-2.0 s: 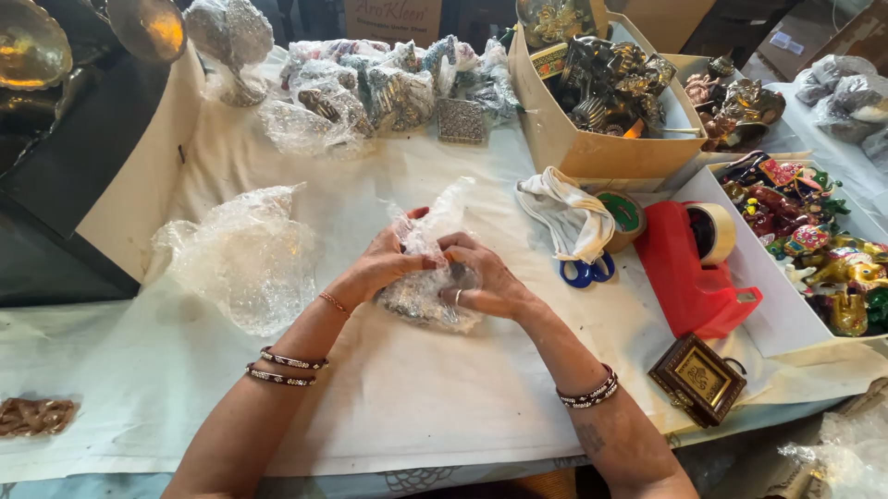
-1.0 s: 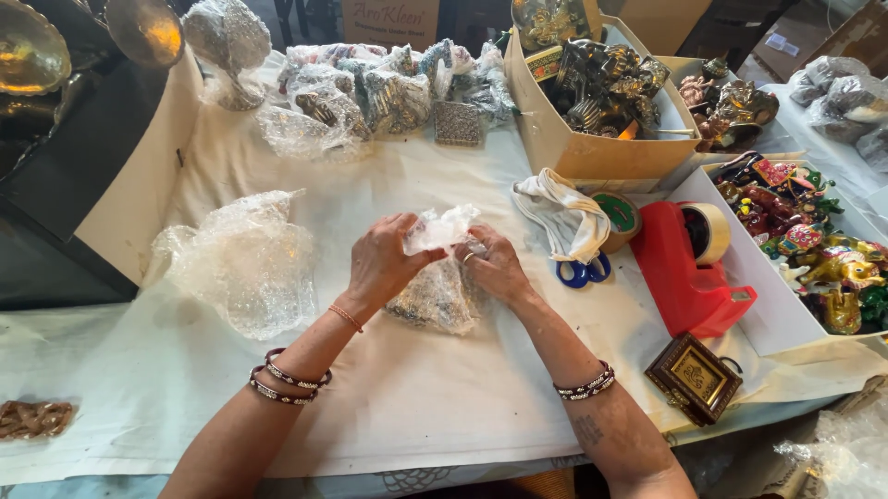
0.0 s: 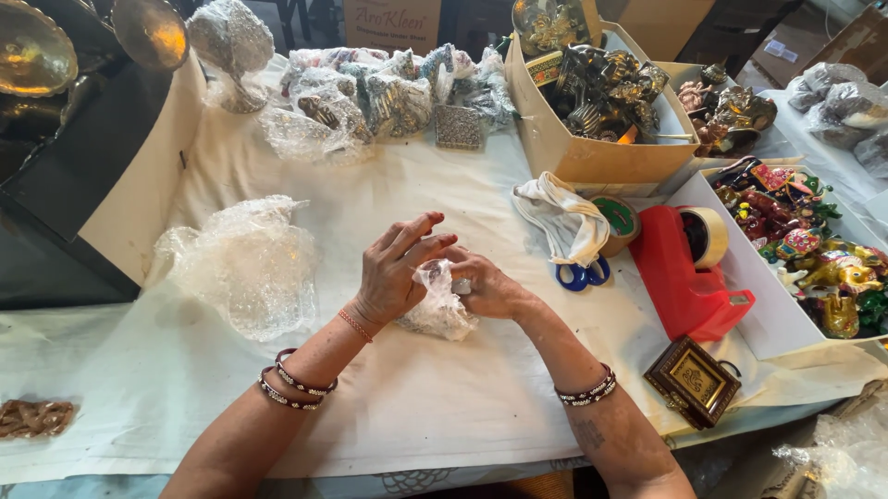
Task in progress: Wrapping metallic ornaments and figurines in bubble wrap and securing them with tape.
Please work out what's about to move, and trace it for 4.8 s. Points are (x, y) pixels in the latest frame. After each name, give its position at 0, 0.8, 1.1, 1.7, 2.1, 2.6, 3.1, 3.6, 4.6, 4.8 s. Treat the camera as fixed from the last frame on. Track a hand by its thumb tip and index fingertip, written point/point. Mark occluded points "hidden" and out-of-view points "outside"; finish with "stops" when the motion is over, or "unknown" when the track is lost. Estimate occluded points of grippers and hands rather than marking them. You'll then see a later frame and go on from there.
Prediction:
bubble-wrapped metal ornament: (438, 301) (437, 293) (437, 290) (429, 289) (428, 292) (427, 293) (426, 295) (429, 296) (446, 266) (450, 257)
left hand: (421, 262)/(450, 233) (448, 244)/(432, 205) (438, 245)/(436, 216) (432, 238)/(420, 237) (440, 266)/(433, 253) (439, 273)/(437, 252) (432, 263)/(432, 243) (442, 281)/(431, 245) (451, 284)/(446, 226) (457, 281)/(440, 214)
right hand: (444, 302)/(425, 279) (438, 281)/(439, 292) (440, 273)/(433, 282) (440, 267)/(451, 281) (442, 276)/(429, 272) (449, 279)/(432, 246) (431, 268)/(425, 259) (434, 263)/(430, 264) (446, 259)/(452, 246) (453, 250)/(463, 233)

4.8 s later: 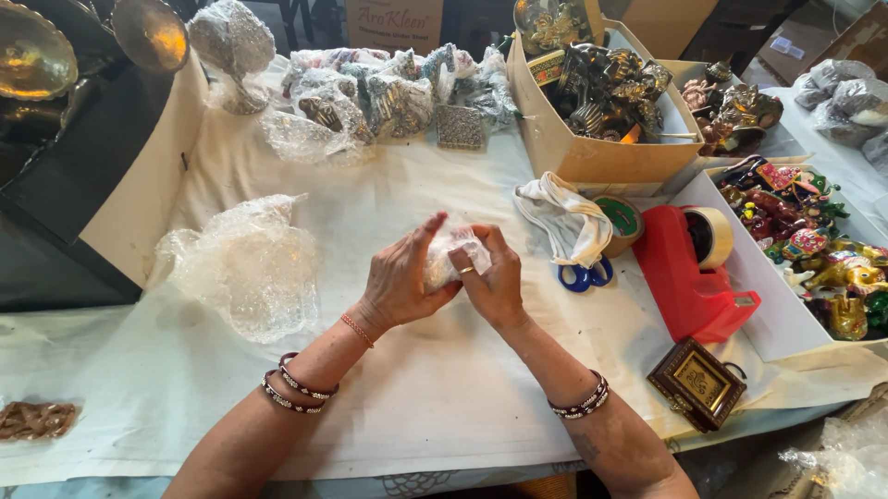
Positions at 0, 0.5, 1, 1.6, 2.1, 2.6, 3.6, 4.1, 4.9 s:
bubble-wrapped metal ornament: (452, 258) (455, 260) (460, 255) (461, 256) (442, 256) (430, 260) (427, 260) (432, 265) (436, 266)
left hand: (459, 282)/(441, 215) (456, 266)/(449, 222) (454, 256)/(441, 234) (454, 259)/(440, 240) (443, 249)/(427, 239) (420, 241)/(436, 227) (417, 232)/(410, 230) (421, 235)/(415, 238) (424, 245)/(432, 230)
right hand: (455, 251)/(465, 234) (482, 229)/(489, 209) (512, 213)/(487, 222) (498, 215)/(497, 211) (459, 246)/(466, 241) (451, 255)/(453, 244) (449, 248)/(447, 240) stops

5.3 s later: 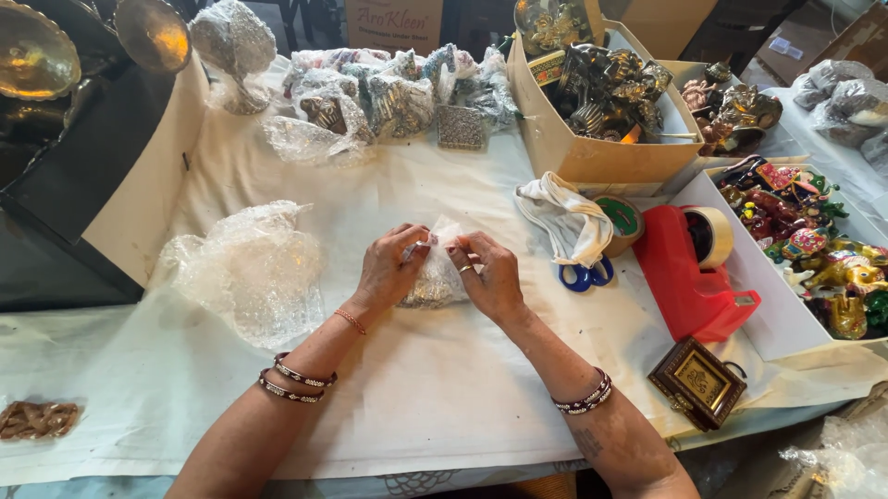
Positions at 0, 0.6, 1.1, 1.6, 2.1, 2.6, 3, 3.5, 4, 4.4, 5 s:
bubble-wrapped metal ornament: (437, 270) (437, 271) (438, 271) (436, 273) (421, 272) (425, 270) (425, 272) (426, 273) (427, 271) (430, 269) (446, 249)
left hand: (426, 247)/(429, 238) (425, 246)/(429, 237) (427, 245)/(431, 235) (427, 249)/(428, 243) (428, 251)/(434, 240) (417, 254)/(424, 232) (413, 256)/(419, 244) (417, 240)/(416, 258) (426, 258)/(417, 225) (431, 260)/(417, 242) (449, 259)/(437, 217)
right hand: (452, 246)/(453, 243) (452, 248)/(452, 245) (452, 248)/(453, 243) (450, 258)/(449, 247) (441, 268)/(434, 258) (435, 260)/(445, 226) (433, 262)/(456, 217) (431, 265)/(443, 215) (438, 266)/(434, 230) (438, 263)/(444, 227) (461, 259)/(459, 219)

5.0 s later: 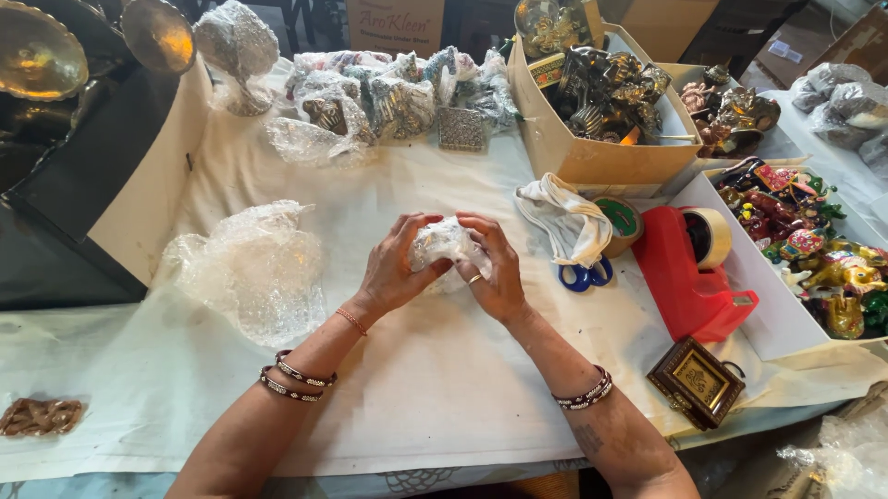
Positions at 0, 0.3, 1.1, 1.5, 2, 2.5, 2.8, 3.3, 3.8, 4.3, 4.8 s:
left hand: (450, 263)/(438, 220) (443, 265)/(439, 223) (444, 259)/(434, 230) (451, 270)/(440, 232) (443, 272)/(446, 239) stops
right hand: (462, 262)/(460, 222) (451, 253)/(455, 220) (453, 263)/(454, 226) (446, 264)/(460, 209) (440, 265)/(456, 214) (482, 229)/(490, 197) (474, 240)/(469, 232) (489, 287)/(486, 270) (675, 299)/(675, 287) (753, 290)/(740, 288) (738, 274)/(732, 277)

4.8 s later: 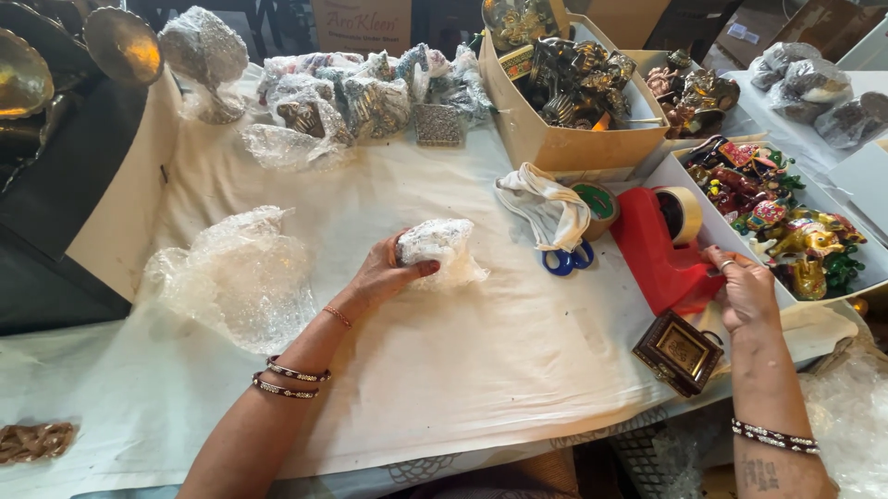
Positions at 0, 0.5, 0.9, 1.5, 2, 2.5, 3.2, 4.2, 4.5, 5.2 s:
strip of clear tape: hidden hidden hidden hidden hidden (731, 280) (727, 279) (728, 282) (728, 283) (687, 250)
right hand: (715, 249)/(710, 252) (728, 250)/(732, 250) (749, 259)/(744, 259) (760, 274)/(748, 280) (735, 279)/(730, 280) (729, 280)/(726, 283) (733, 279)/(726, 285) (737, 282)/(733, 287) (736, 285)/(733, 287) (711, 246)/(708, 241)

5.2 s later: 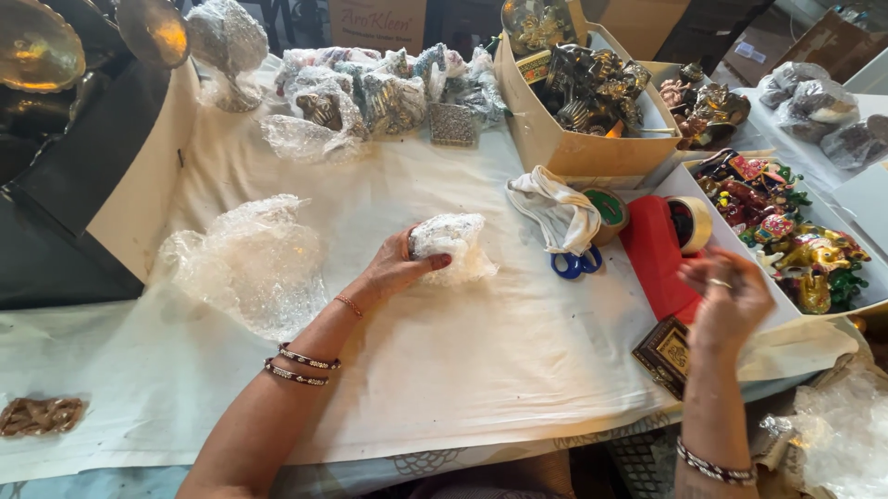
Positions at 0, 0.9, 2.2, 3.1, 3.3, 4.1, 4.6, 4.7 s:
strip of clear tape: (694, 259) (470, 254) (460, 254) hidden hidden hidden hidden hidden
right hand: (718, 256)/(715, 250) (484, 257)/(475, 245) (462, 262)/(462, 245) stops

